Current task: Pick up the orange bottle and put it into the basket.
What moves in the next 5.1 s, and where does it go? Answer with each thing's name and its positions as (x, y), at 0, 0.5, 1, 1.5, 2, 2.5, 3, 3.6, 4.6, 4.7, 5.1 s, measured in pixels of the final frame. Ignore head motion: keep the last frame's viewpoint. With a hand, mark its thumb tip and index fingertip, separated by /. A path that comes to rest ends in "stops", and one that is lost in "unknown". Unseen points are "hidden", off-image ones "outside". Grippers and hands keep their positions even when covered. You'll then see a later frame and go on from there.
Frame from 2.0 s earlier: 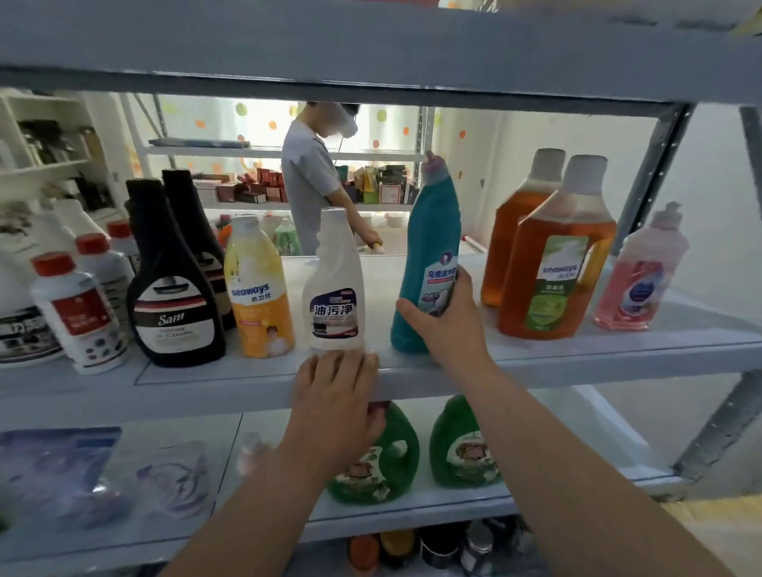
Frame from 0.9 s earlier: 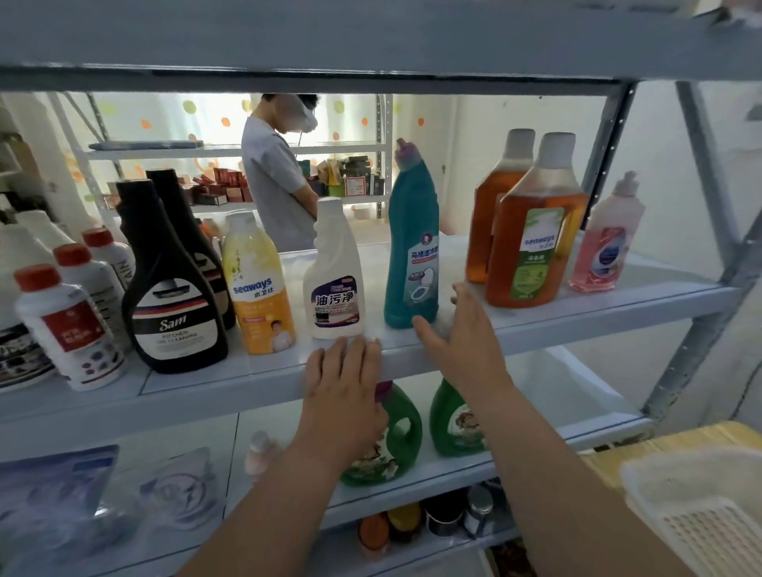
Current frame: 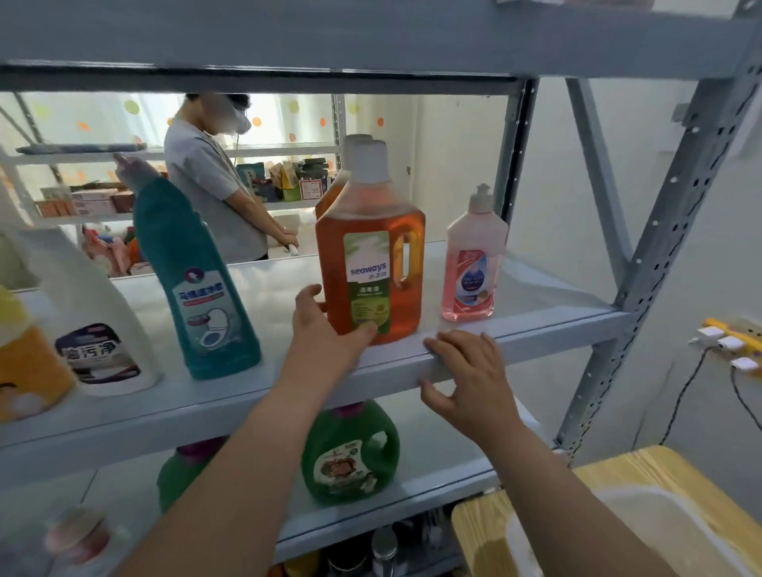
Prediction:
orange bottle with green label: (370, 256) (369, 263) (310, 438) outside outside outside outside outside outside outside outside
wide white screw cap: (369, 161) (371, 162) (292, 289) outside outside outside outside outside outside outside outside
left hand: (372, 319)/(322, 282) (379, 315)/(338, 285) (298, 503)/(285, 438) outside outside outside outside outside outside outside outside
right hand: (425, 381)/(431, 347) (418, 372)/(427, 346) (360, 476)/(368, 430) outside outside outside outside outside outside outside outside

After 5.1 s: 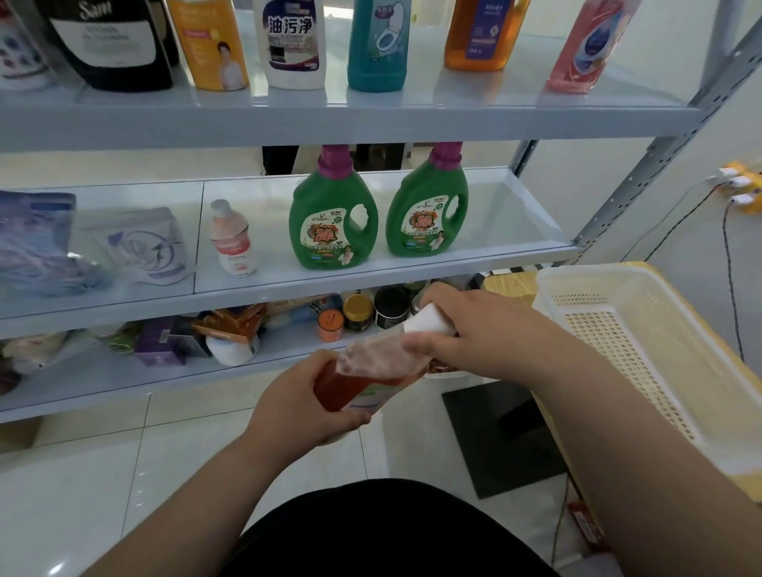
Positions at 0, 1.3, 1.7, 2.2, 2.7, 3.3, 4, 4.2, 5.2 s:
orange bottle with green label: (374, 366) (412, 326) (415, 326) (397, 333) (378, 346) (354, 357) (392, 356) (414, 354) (734, 321)
wide white screw cap: (429, 322) (496, 272) (471, 286) (446, 299) (429, 315) (405, 320) (448, 334) (465, 334) (755, 271)
left hand: (372, 422)/(355, 367) (405, 388)/(385, 330) (408, 384)/(385, 333) (391, 388)/(371, 345) (374, 399)/(357, 352) (353, 407)/(335, 358) (386, 410)/(373, 361) (401, 409)/(391, 360) (660, 294)/(660, 295)
right hand: (406, 340)/(415, 308) (493, 301)/(477, 257) (474, 316)/(453, 283) (449, 315)/(423, 279) (428, 327)/(409, 293) (407, 340)/(393, 294) (450, 336)/(438, 302) (469, 338)/(459, 310) (697, 342)/(707, 332)

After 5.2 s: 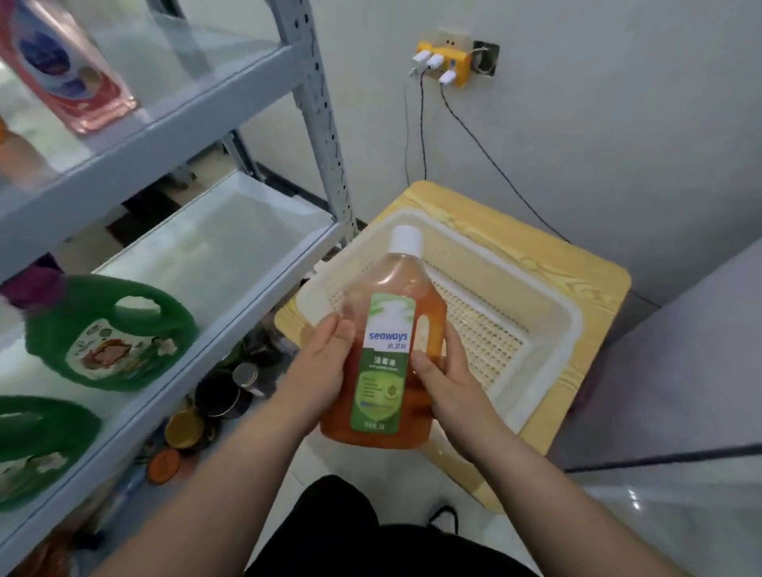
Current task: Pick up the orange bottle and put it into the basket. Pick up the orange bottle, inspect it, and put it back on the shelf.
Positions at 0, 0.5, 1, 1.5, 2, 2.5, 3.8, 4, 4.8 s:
orange bottle with green label: (387, 352) (461, 335) (463, 352) (471, 350) stops
orange bottle with purple label: (14, 155) hidden hidden hidden hidden hidden outside outside outside
wide white screw cap: (406, 242) (505, 284) (508, 314) (504, 304) stops
left hand: (349, 316)/(362, 304) (450, 326)/(455, 319) (454, 353)/(457, 351) (369, 291)/(380, 266) (371, 295)/(376, 281) (392, 369)/(384, 360) outside outside outside
right hand: (409, 347)/(428, 307) (460, 346)/(511, 334) (465, 365)/(509, 358) (489, 374)/(522, 363) (508, 362)/(532, 345) (456, 389)/(456, 396) outside outside/(2, 170) outside

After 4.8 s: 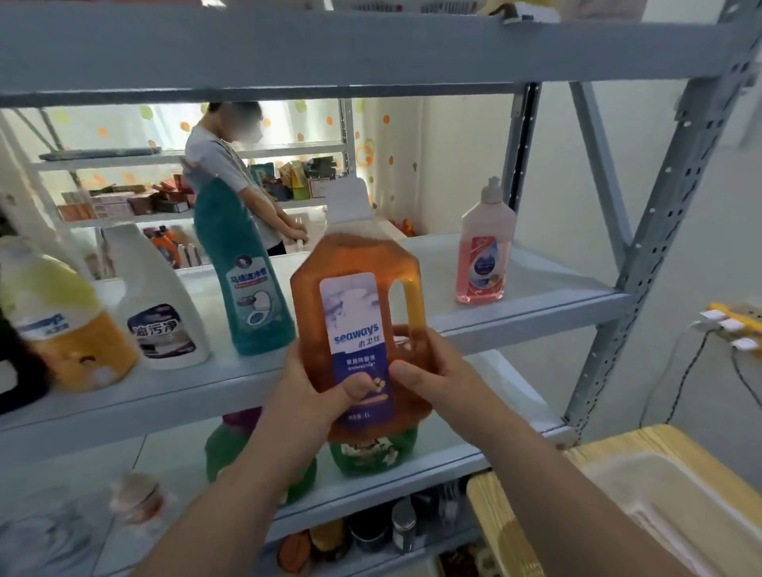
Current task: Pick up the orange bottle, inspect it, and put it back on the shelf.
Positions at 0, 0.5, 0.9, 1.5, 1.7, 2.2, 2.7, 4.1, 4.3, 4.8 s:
orange bottle with purple label: (360, 327) outside outside outside outside outside outside (391, 383) (404, 285) (379, 241)
left hand: (374, 376)/(328, 330) outside/(290, 572) outside outside outside outside outside (388, 432)/(358, 377) (374, 331)/(342, 316) (372, 337)/(369, 325)
right hand: (387, 356)/(389, 328) outside outside outside outside outside/(424, 539) (396, 534)/(409, 543) (432, 367)/(432, 342) (440, 277)/(441, 256) (406, 236)/(409, 222)

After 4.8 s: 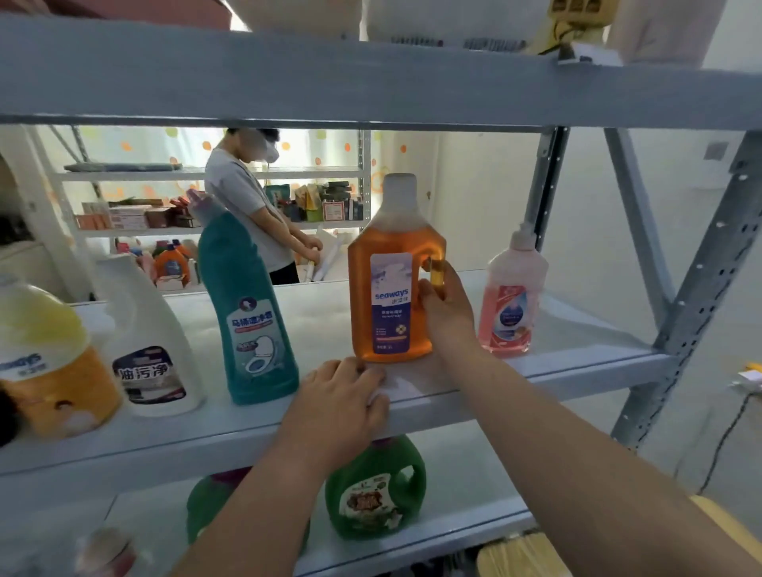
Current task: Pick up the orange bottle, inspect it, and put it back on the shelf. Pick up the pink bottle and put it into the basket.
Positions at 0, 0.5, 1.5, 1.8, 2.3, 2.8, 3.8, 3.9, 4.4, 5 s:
orange bottle with purple label: (396, 280) (395, 277) (239, 482) stops
pink bottle: (513, 297) (513, 297) (479, 303) (503, 345) outside outside outside outside outside outside
small white nozzle cap: (524, 237) (524, 237) (521, 240) (561, 271) outside outside outside outside outside outside
left hand: (384, 390)/(381, 373) (383, 391)/(379, 371) (521, 330)/(503, 305) (547, 393)/(524, 355) outside outside outside outside outside outside
right hand: (426, 276)/(430, 261) (417, 287)/(433, 265) (550, 356)/(543, 356) (563, 380)/(558, 344) outside outside outside outside outside outside

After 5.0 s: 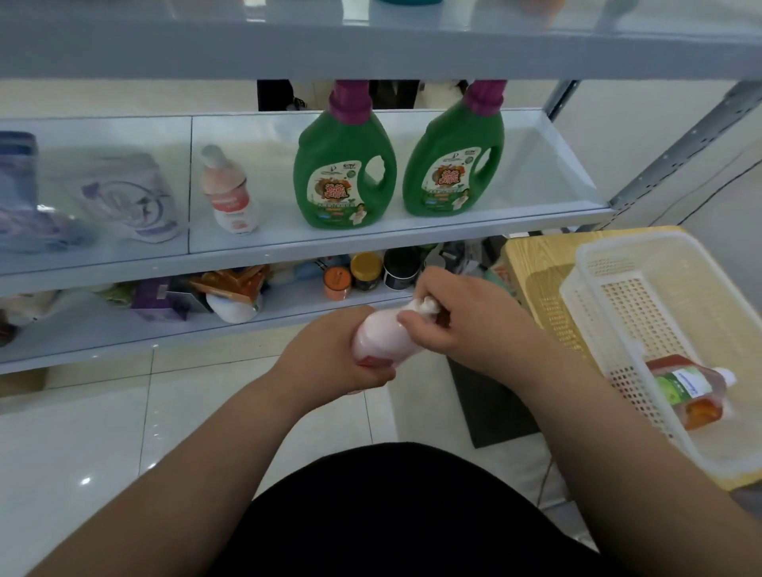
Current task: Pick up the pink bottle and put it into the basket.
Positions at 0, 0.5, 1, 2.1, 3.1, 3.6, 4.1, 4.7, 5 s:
pink bottle: (387, 337) (366, 339) (368, 327) (329, 351) (339, 365) (370, 355) (474, 349) (617, 356) (693, 364)
small white nozzle cap: (424, 308) (394, 312) (399, 301) (384, 315) (367, 349) (406, 340) (526, 333) (686, 352) (751, 345)
left hand: (388, 372)/(386, 335) (372, 368)/(364, 335) (372, 357)/(361, 323) (339, 387)/(327, 340) (342, 397)/(334, 358) (371, 388)/(363, 350) (471, 381)/(470, 347) (607, 388)/(615, 353) (687, 387)/(671, 335)
right hand: (401, 313)/(426, 308) (382, 334)/(380, 299) (390, 322)/(383, 290) (382, 335)/(368, 304) (353, 368)/(369, 338) (390, 357)/(413, 329) (516, 342)/(532, 332) (665, 363)/(682, 345) (746, 352)/(745, 346)

